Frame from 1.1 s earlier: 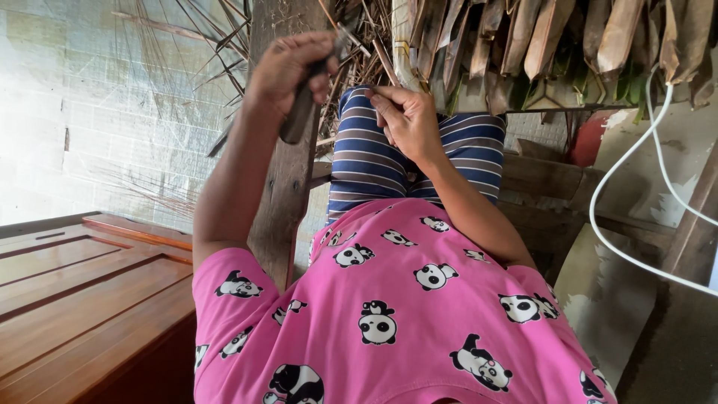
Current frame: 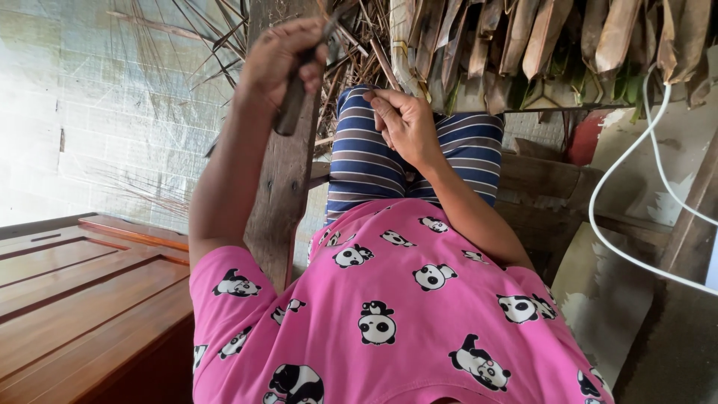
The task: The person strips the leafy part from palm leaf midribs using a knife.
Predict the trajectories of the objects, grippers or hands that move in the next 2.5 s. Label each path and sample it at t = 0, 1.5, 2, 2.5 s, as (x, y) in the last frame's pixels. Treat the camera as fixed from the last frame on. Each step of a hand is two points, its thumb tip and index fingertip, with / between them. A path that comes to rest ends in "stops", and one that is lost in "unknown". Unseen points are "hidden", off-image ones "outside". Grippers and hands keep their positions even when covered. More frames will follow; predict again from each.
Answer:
dark-handled knife: (303, 79) (308, 88) (333, 122) (321, 101)
thin palm leaf midrib: (342, 45) (338, 40) (357, 50) (343, 45)
left hand: (315, 31)/(331, 26) (319, 39)/(330, 41) (348, 80)/(359, 78) (338, 62)/(348, 55)

